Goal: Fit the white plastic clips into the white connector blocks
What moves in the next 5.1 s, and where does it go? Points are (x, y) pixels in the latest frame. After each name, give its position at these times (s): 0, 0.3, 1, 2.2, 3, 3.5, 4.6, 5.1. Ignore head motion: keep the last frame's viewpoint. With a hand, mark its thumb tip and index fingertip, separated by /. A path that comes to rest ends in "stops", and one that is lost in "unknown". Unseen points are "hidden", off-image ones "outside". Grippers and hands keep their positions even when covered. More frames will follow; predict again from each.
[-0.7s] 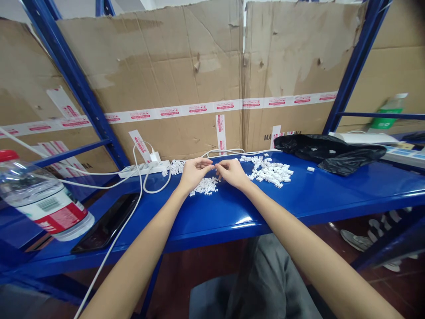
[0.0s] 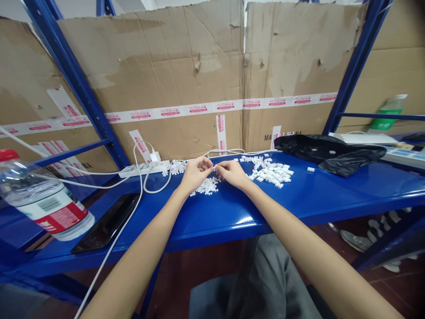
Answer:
left hand: (216, 169)/(212, 167) (216, 170)/(212, 168) (215, 170)/(211, 169) (213, 170)/(216, 168) (220, 182)/(223, 184) (218, 179)/(222, 178) (213, 167)/(212, 167) (215, 165)/(213, 167)

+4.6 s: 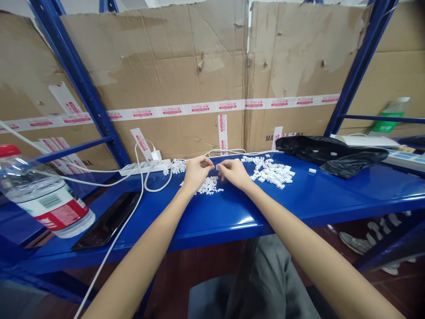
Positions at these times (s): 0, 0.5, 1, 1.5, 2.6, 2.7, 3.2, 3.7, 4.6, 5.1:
white connector block: (217, 167) (217, 165) (217, 165) (217, 166) (218, 164) (218, 164) (217, 163) (208, 162) (220, 167) (256, 295)
left hand: (215, 166)/(213, 166) (217, 165)/(214, 166) (211, 165)/(214, 167) (211, 168)/(214, 170) (218, 164)/(217, 160) (218, 163)/(216, 159) (217, 164)/(217, 165) (210, 165)/(210, 162) (221, 177)/(221, 173) (262, 300)/(261, 296)
right hand: (218, 166)/(218, 174) (216, 162)/(217, 170) (215, 161)/(218, 170) (215, 162)/(218, 170) (217, 162)/(218, 168) (217, 162)/(217, 168) (218, 164)/(217, 171) (219, 182)/(217, 187) (225, 186)/(223, 191) unknown

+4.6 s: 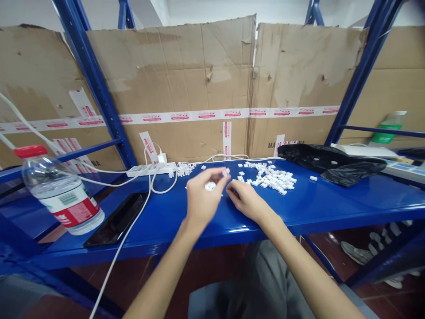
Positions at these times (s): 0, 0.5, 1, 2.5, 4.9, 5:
white connector block: (226, 172) (258, 298) (235, 286) (240, 300) hidden hidden
small white plastic clip: hidden hidden (249, 287) (246, 301) hidden hidden
left hand: (227, 181)/(227, 178) (265, 303)/(263, 299) (236, 289)/(240, 289) (244, 309)/(249, 292) (179, 158)/(169, 155) (184, 157)/(178, 155)

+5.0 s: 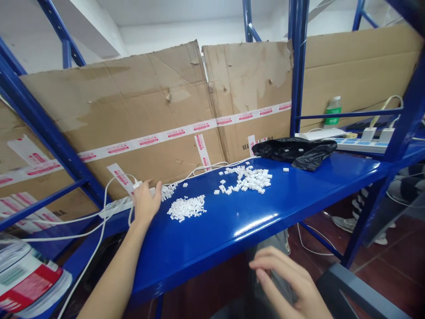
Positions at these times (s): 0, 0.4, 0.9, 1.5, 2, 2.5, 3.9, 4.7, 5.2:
white connector block: (216, 191) (216, 191) hidden hidden hidden hidden (198, 185) stops
left hand: (161, 183)/(154, 181) (187, 185)/(191, 191) (183, 193)/(178, 202) (196, 197)/(184, 203) (200, 197)/(195, 197) (202, 195)/(198, 202) (194, 187)/(192, 184) (194, 187)/(195, 185) (193, 188)/(194, 188)
right hand: (258, 271)/(251, 272) (218, 194)/(220, 193) (194, 185)/(194, 178) (197, 185)/(195, 182) (201, 185)/(197, 185) (201, 185)/(197, 185) (199, 189)/(193, 186) stops

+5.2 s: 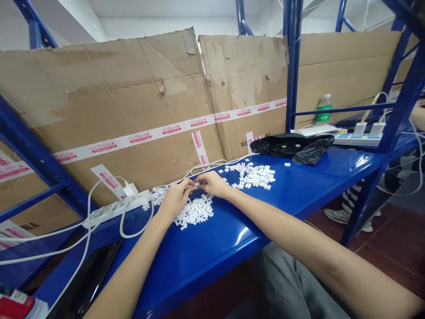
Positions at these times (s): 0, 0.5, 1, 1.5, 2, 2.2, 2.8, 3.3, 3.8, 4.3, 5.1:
white connector block: (197, 184) (198, 184) (198, 183) (198, 183) (197, 184) (197, 185) (195, 185) (187, 186) (183, 184) (183, 182) (188, 183)
left hand: (194, 187)/(195, 188) (195, 188)/(198, 188) (196, 185)/(197, 186) (196, 186)/(196, 187) (196, 186)/(196, 187) (196, 186)/(196, 187) (194, 187)/(195, 185) (189, 186)/(186, 189) (184, 186)/(181, 188) (189, 182)/(183, 184) (192, 184)/(189, 186)
right hand: (199, 187)/(193, 185) (200, 186)/(195, 184) (197, 187)/(194, 186) (197, 187)/(194, 186) (197, 188)/(194, 187) (197, 188)/(194, 187) (198, 189)/(189, 173) (198, 186)/(199, 188) (193, 191)/(191, 193) (193, 190)/(192, 193) (193, 183)/(191, 187)

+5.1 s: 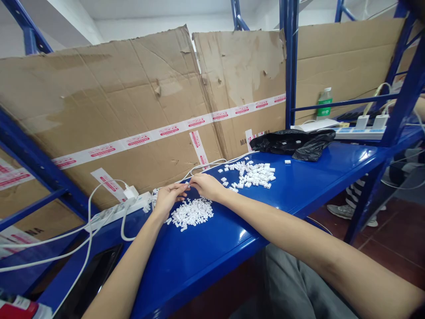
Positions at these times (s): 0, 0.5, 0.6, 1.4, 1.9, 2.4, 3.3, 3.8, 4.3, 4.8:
left hand: (191, 185)/(189, 187) (191, 185)/(188, 187) (191, 185)/(188, 187) (193, 186)/(188, 187) (193, 187)/(188, 187) (194, 188)/(188, 187) (198, 189)/(192, 186) (196, 187)/(192, 186) (163, 191)/(164, 188) (185, 185)/(186, 185)
right hand: (192, 184)/(190, 188) (193, 187)/(191, 188) (193, 186)/(191, 188) (195, 188)/(191, 189) (191, 187)/(192, 188) (191, 185)/(191, 188) (192, 187)/(188, 187) (193, 186)/(191, 189) (215, 177)/(216, 174) (214, 178)/(215, 173)

